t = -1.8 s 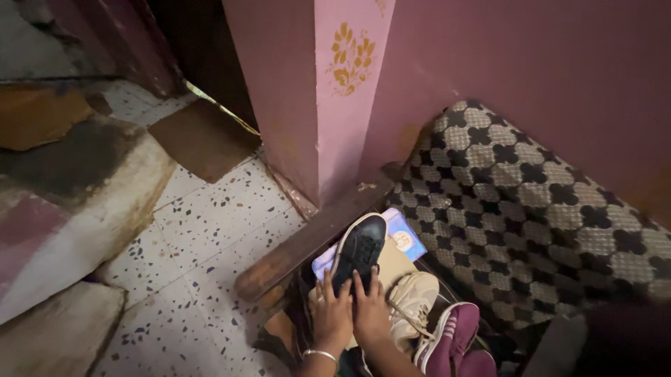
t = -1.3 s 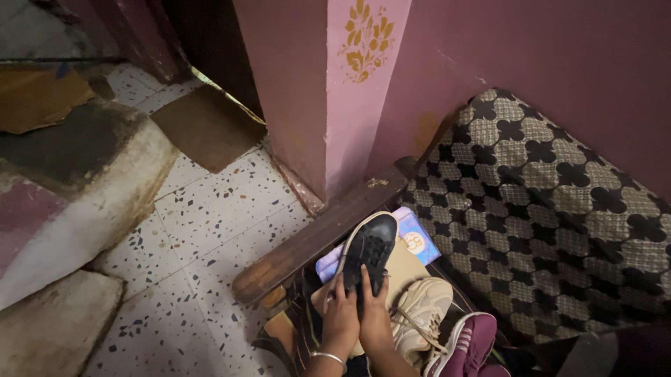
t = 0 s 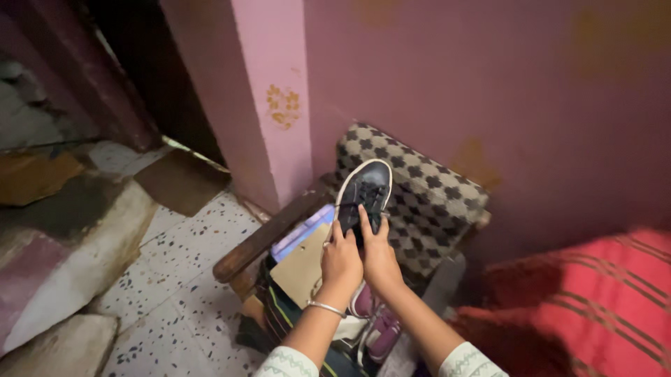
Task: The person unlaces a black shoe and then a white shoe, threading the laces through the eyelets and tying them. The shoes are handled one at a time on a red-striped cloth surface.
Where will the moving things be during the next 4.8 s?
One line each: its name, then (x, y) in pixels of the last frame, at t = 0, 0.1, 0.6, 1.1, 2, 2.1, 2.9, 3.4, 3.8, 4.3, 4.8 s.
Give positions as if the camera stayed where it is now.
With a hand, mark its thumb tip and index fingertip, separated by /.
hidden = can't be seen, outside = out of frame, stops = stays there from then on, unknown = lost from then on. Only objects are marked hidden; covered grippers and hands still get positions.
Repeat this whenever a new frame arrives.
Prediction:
black sneaker with white sole: (363, 204) (382, 209) (560, 286) outside outside outside outside outside outside outside outside
black shoelace: (368, 196) (388, 201) (580, 277) outside outside outside outside outside outside outside outside
left hand: (352, 241)/(350, 229) (367, 250)/(365, 237) (524, 324)/(513, 308) outside outside outside outside outside outside outside outside
right hand: (364, 249)/(363, 205) (380, 259)/(382, 210) (533, 335)/(572, 284) outside outside outside outside outside outside outside outside

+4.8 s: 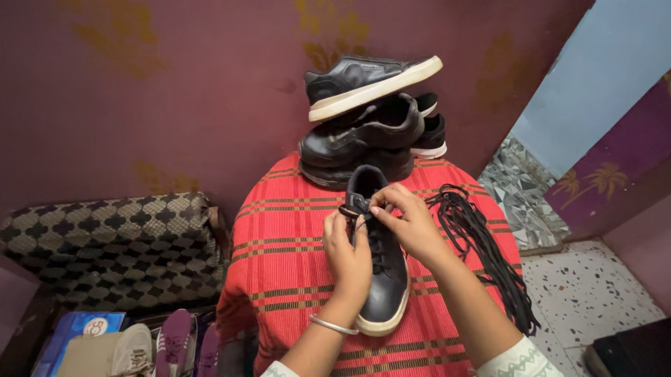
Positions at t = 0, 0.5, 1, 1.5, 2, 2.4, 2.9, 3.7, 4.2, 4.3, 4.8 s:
black shoelace: (367, 220) (374, 224) (377, 224) (378, 224) (370, 220) (394, 220) (379, 226) (363, 229) (381, 242) (386, 249) (372, 231)
left hand: (361, 219)/(352, 214) (374, 232)/(366, 205) (371, 228)/(366, 203) (374, 229)/(364, 205) (371, 227)/(364, 210) (366, 223)/(364, 210) (376, 226)/(367, 218) (296, 207)/(302, 224) (382, 207)/(373, 206) (377, 208)/(374, 207) (338, 209)/(344, 209)
right hand: (370, 210)/(369, 203) (384, 226)/(383, 211) (386, 228)/(390, 226) (394, 231)/(391, 212) (380, 223)/(383, 218) (496, 198)/(494, 199) (400, 229)/(388, 204) (389, 223)/(404, 206) (410, 225)/(397, 196) (400, 216)/(382, 195) (404, 216)/(384, 196)

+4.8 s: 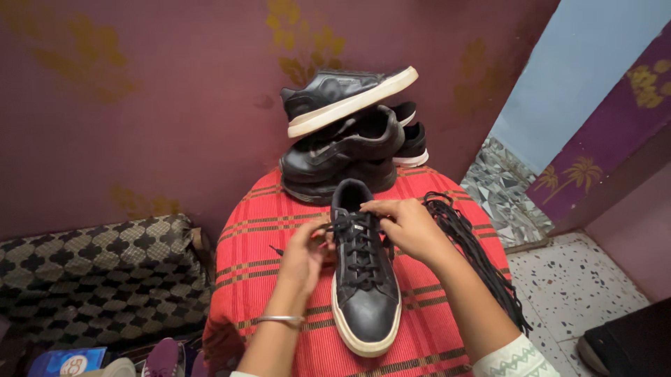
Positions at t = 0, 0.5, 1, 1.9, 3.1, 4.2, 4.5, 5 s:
black shoelace: (353, 241) (368, 245) (362, 240) (363, 249) (351, 239) (368, 241) (365, 252) (364, 248)
left hand: (318, 220)/(324, 220) (364, 224)/(362, 197) (344, 192)/(353, 199) (358, 216)/(351, 216) (322, 188)/(322, 187) (361, 236)/(348, 206) (365, 232)/(349, 205) (363, 237)/(344, 207)
right hand: (383, 223)/(363, 205) (386, 226)/(365, 201) (376, 225)/(369, 205) (367, 228)/(363, 199) (362, 227)/(371, 195) (395, 205)/(391, 206) (367, 220)/(362, 207) (365, 219)/(362, 209)

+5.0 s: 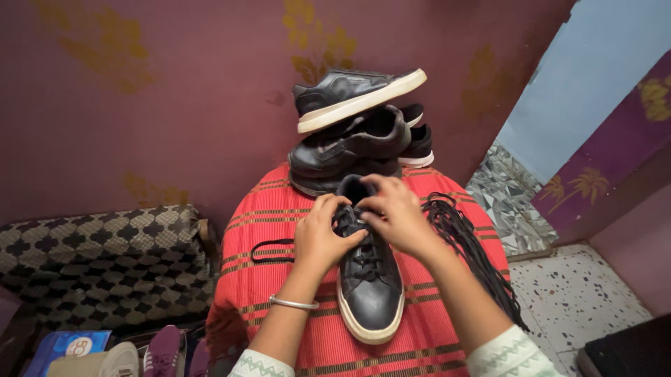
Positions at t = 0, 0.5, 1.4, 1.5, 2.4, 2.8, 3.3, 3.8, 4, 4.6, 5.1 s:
black shoelace: (365, 246) (375, 233) (368, 246) (365, 243) (368, 245) (345, 234) (364, 250) (345, 244) (358, 249) (369, 244) (363, 252)
left hand: (364, 235)/(346, 204) (361, 235)/(344, 205) (365, 222)/(361, 221) (363, 215)/(359, 211) (356, 216)/(356, 213) (290, 201)/(296, 197) (357, 223)/(362, 222) (297, 202)/(285, 188) (349, 231)/(344, 195) (367, 237)/(350, 203) (362, 239)/(347, 199)
right hand: (367, 218)/(364, 207) (435, 214)/(429, 214) (375, 213)/(371, 202) (375, 207)/(373, 197) (378, 212)/(371, 199) (374, 213)/(376, 201) (378, 213)/(370, 203) (372, 219)/(369, 205) (365, 227)/(363, 220) (397, 218)/(401, 215) (359, 218)/(362, 215)

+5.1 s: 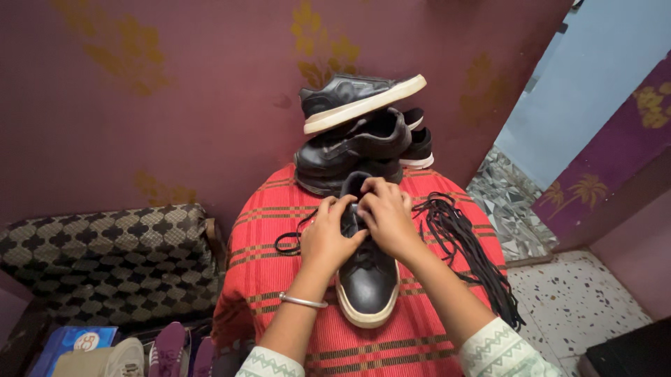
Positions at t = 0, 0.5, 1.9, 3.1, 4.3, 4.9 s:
black shoelace: (365, 246) (372, 236) (371, 242) (367, 236) (347, 232) (361, 238)
left hand: (364, 234)/(350, 195) (365, 233)/(348, 196) (368, 232)/(366, 221) (369, 218)/(368, 216) (304, 192)/(307, 190) (371, 219)/(371, 221)
right hand: (361, 214)/(364, 211) (418, 221)/(423, 206) (373, 208)/(384, 198) stops

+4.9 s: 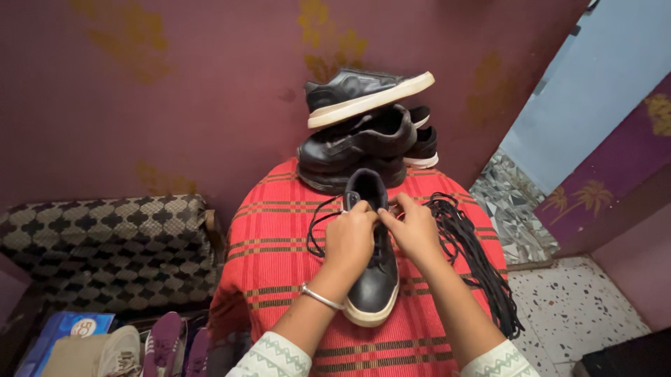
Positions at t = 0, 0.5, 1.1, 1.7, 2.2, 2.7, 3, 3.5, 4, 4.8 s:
black shoelace: (362, 241) (351, 240) (363, 247) (361, 247) (372, 241) (371, 244) (382, 242) (369, 244) (388, 249) (362, 239)
left hand: (372, 222)/(372, 224) (302, 191)/(298, 180) (357, 208)/(355, 209) (358, 229)/(356, 203) (364, 238)/(351, 207) (367, 242)/(352, 208) (365, 241)/(348, 204) (363, 242)/(347, 202) (370, 238)/(354, 207) (339, 221)/(344, 218)
right hand: (378, 212)/(388, 206) (377, 213)/(387, 207) (378, 214)/(388, 208) (357, 235)/(356, 223) (395, 231)/(402, 218) (374, 220)/(378, 216) (434, 234)/(439, 230) (358, 224)/(358, 217) (422, 229)/(428, 219) (384, 221)/(395, 210)

